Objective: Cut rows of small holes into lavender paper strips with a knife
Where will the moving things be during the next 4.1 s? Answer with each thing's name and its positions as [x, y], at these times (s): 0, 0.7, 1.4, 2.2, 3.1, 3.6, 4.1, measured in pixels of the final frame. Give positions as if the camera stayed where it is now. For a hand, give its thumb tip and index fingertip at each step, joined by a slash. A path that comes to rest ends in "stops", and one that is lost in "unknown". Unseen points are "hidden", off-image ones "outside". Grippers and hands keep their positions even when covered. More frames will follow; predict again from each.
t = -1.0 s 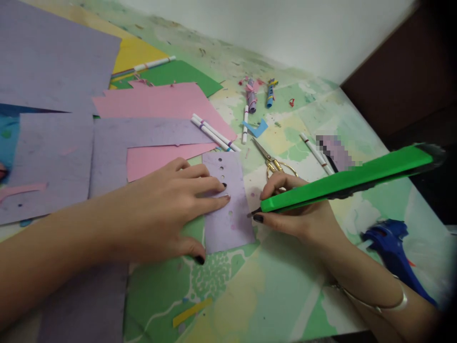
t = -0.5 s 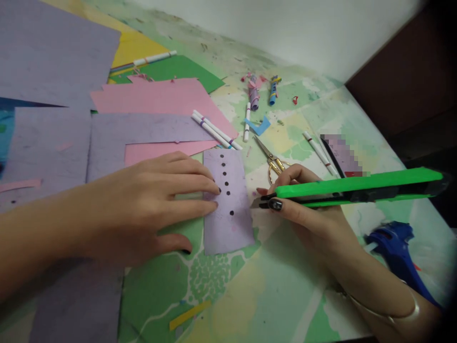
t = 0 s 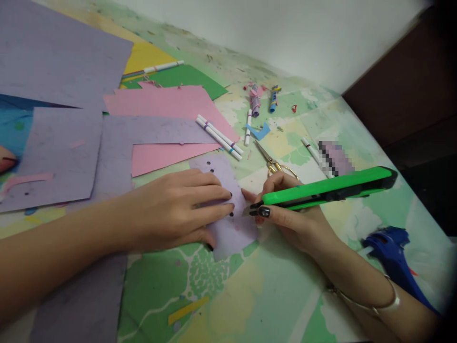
green utility knife: [325, 191] [334, 217] [327, 227] [341, 220] [339, 221] [334, 230] [343, 226]
left hand: [220, 237]/[229, 212] [221, 241]/[230, 225] [220, 243]/[230, 225] [216, 240]/[240, 188] [216, 233]/[238, 188] [216, 238]/[239, 188] [217, 240]/[235, 192]
right hand: [258, 209]/[270, 198] [257, 224]/[249, 225] stops

